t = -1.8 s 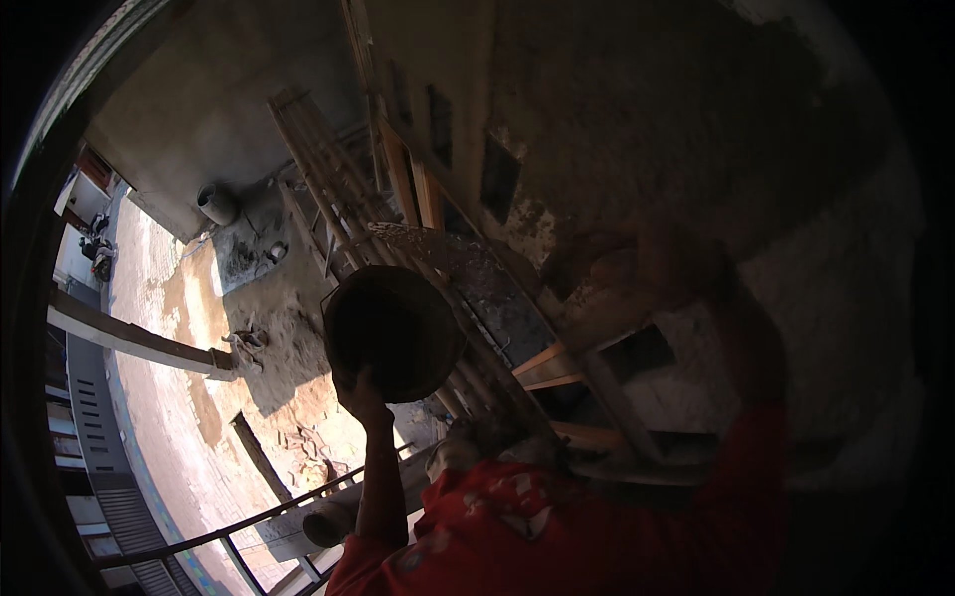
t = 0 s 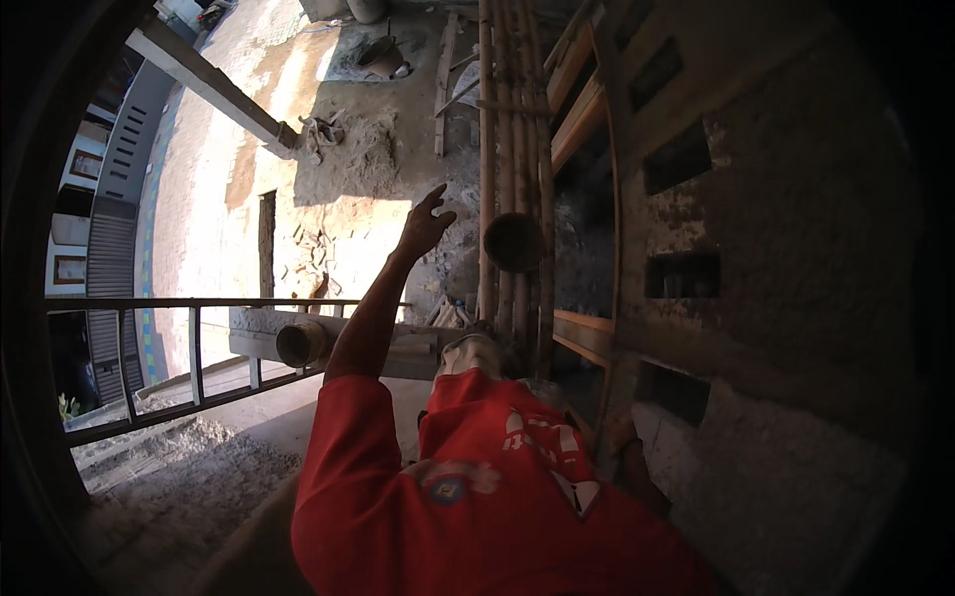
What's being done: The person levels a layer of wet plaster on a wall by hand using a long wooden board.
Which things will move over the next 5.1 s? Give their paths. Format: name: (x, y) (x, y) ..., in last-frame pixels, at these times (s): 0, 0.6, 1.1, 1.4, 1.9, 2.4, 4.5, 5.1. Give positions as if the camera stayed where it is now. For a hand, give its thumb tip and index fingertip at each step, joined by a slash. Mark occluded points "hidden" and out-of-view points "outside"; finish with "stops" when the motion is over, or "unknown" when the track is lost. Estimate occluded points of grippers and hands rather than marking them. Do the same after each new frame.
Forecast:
wooden-handled trowel: hidden (608, 458) (565, 462) (561, 453) (583, 401) (591, 407) (530, 240) (530, 240)
left hand: (440, 222)/(428, 193) (411, 359)/(401, 353) (404, 357)/(395, 350) (411, 366)/(402, 360) (423, 339)/(414, 328) (412, 360)/(406, 353) (374, 303)/(372, 301) (463, 306)/(460, 296)
right hand: (602, 435)/(604, 430) (605, 435)/(605, 430) (593, 442)/(593, 443) (580, 462)/(582, 461) (606, 418)/(604, 421) (607, 421)/(610, 426) (555, 496)/(556, 505) (655, 538)/(647, 560)

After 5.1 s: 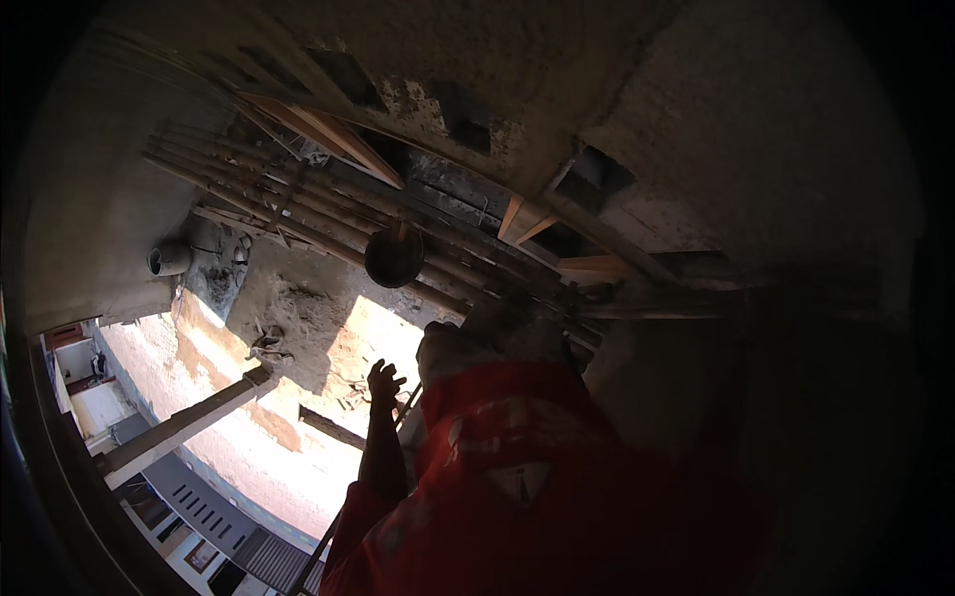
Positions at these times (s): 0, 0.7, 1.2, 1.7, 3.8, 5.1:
long wooden screed board: (709, 307) (708, 298) (643, 159) (532, 172) (401, 57) outside
left hand: (387, 364)/(383, 357) (393, 320)/(385, 311) (456, 244)/(459, 238) (416, 195)/(445, 196) (292, 41)/(302, 38) (275, 0)/(285, 1)
right hand: (749, 303)/(770, 322) (730, 283)/(734, 282) (627, 225)/(640, 217) (629, 215)/(636, 205) (545, 112)/(535, 109) (624, 68)/(604, 68)

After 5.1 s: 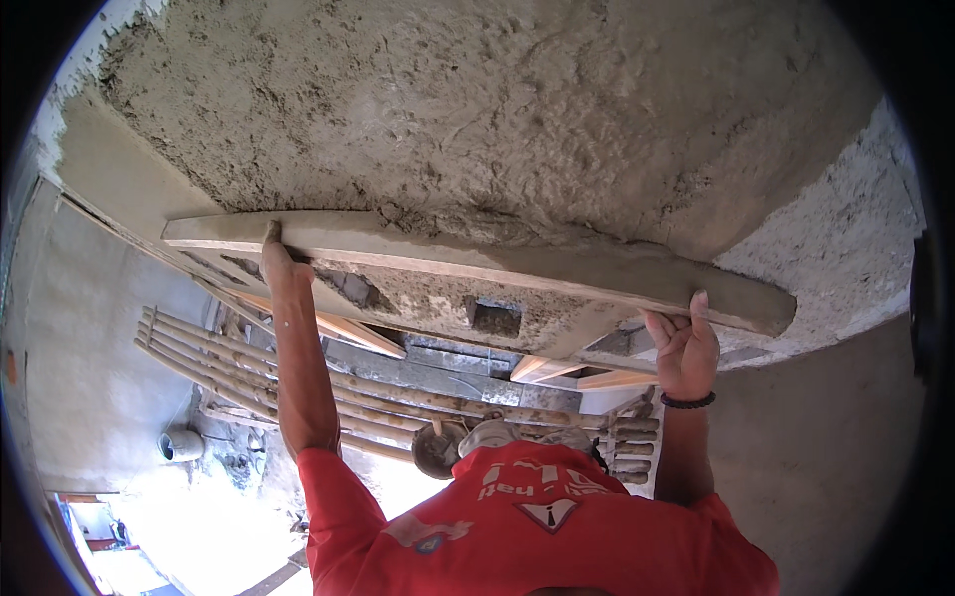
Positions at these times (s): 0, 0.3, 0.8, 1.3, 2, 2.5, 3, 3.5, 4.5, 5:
long wooden screed board: (485, 256) (501, 238) (549, 203) (499, 399) (395, 555) (403, 587) outside outside outside (363, 510)
left hand: (274, 218)/(283, 216) (277, 200)/(289, 197) (309, 172)/(326, 171) (301, 397)/(312, 383) outside/(312, 591) outside outside (388, 580)/(376, 595) (368, 570)/(353, 574) (346, 539)/(331, 522)
right hand: (709, 295)/(681, 287) (759, 287)/(732, 278) (834, 296)/(812, 276) (707, 384)/(679, 375) (530, 452)/(511, 457) (448, 446)/(442, 462) (448, 460)/(454, 455) (506, 405)/(509, 399) (532, 415)/(531, 413) (565, 407)/(575, 392)

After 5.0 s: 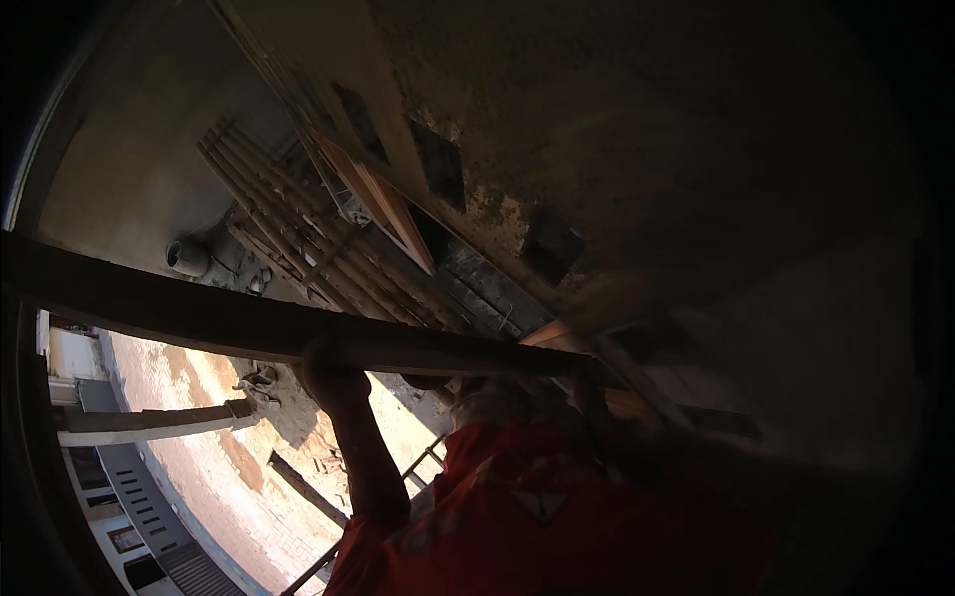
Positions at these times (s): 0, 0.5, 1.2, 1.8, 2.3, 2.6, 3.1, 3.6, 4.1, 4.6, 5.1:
long wooden screed board: (343, 340) (453, 277) (512, 224) (551, 203) (565, 185) (573, 167) (539, 241) (528, 226) (561, 187) (627, 118) (565, 168)
left hand: (317, 339)/(313, 318) (374, 209)/(390, 200) (448, 156)/(453, 157) (435, 118)/(445, 117) (410, 79)/(421, 78) (393, 55)/(406, 55) (422, 153)/(433, 152) (424, 146)/(435, 145) (390, 81)/(401, 81) (354, 14)/(368, 15) (382, 59)/(394, 57)
right hand: (569, 367)/(583, 362) (676, 431)/(670, 423) (691, 430)/(711, 425) (716, 389)/(745, 389) (716, 386)/(750, 386) (730, 370)/(764, 369) (687, 391)/(699, 395) (671, 368)/(685, 375) (705, 357)/(742, 358) (805, 318)/(849, 299) (720, 353)/(751, 339)

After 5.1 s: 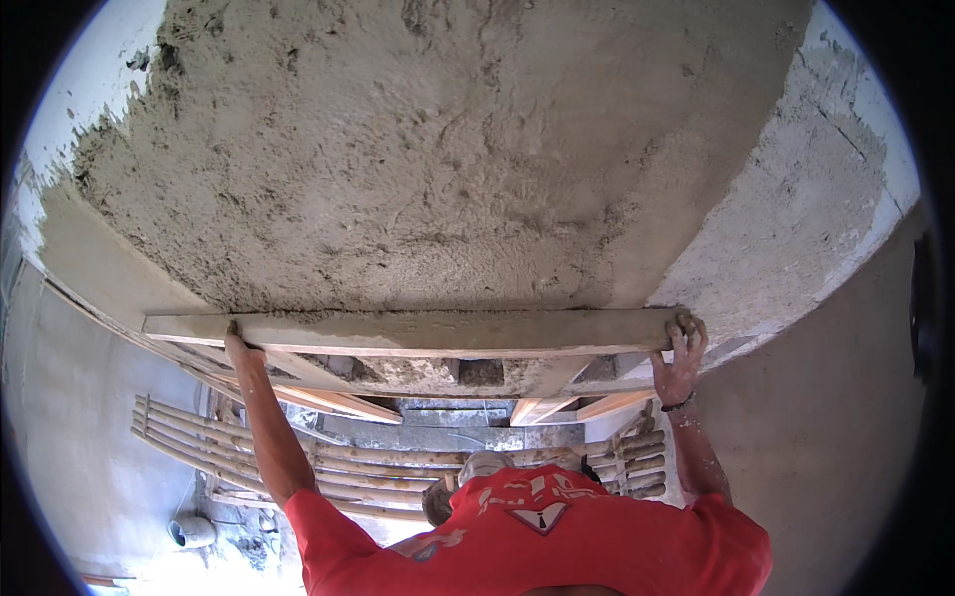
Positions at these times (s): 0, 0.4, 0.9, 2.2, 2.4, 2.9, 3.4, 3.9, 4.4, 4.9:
long wooden screed board: (433, 331) (435, 304) (405, 221) (350, 118) outside (333, 65) (389, 289) (380, 330) (327, 237) (256, 10)
left hand: (232, 320)/(239, 310) (201, 298)/(210, 288) (124, 256)/(133, 251) (102, 219)/(108, 219) (64, 202)/(73, 198) (69, 216)/(79, 215) (190, 288)/(197, 282) (248, 319)/(252, 316) (151, 247)/(156, 248) (73, 183)/(84, 183)
right hand: (656, 350)/(670, 323) (683, 325)/(693, 296) (703, 247)/(718, 205) (800, 183)/(820, 135) unknown

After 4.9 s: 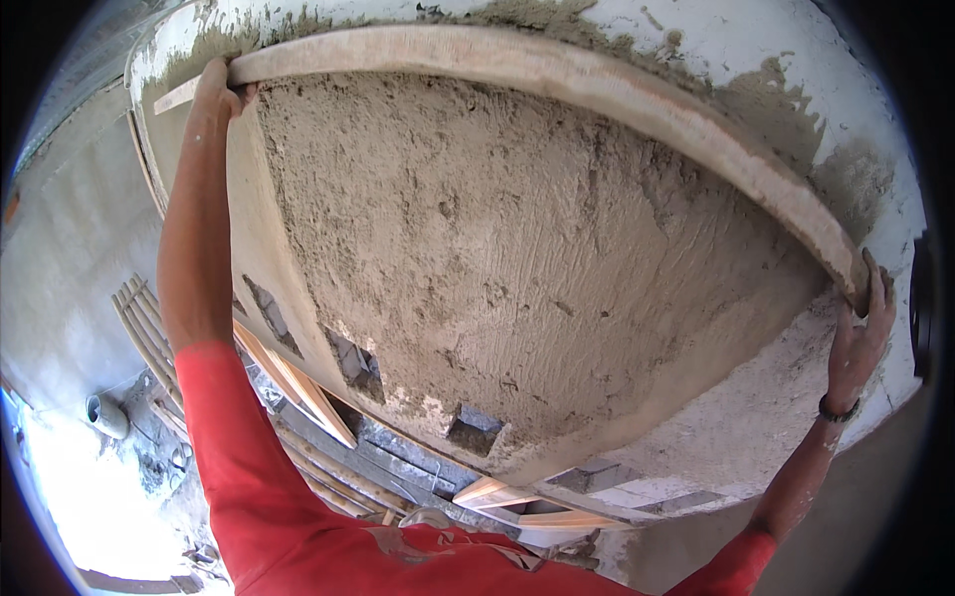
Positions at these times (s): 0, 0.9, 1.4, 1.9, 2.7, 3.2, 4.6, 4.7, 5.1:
long wooden screed board: (537, 67) (454, 348) (462, 460) (520, 534) (480, 577) outside outside outside outside
left hand: (236, 53)/(245, 61) (289, 244)/(296, 244) (295, 384)/(306, 376) (306, 504)/(312, 489) outside outside outside outside outside
right hand: (852, 294)/(873, 259) (662, 455)/(680, 430) (668, 507)/(684, 494) (712, 502)/(723, 491) (808, 391)/(824, 373) (810, 395)/(824, 374) (624, 416)/(625, 436) (627, 411)/(632, 419) (637, 414)/(646, 394)

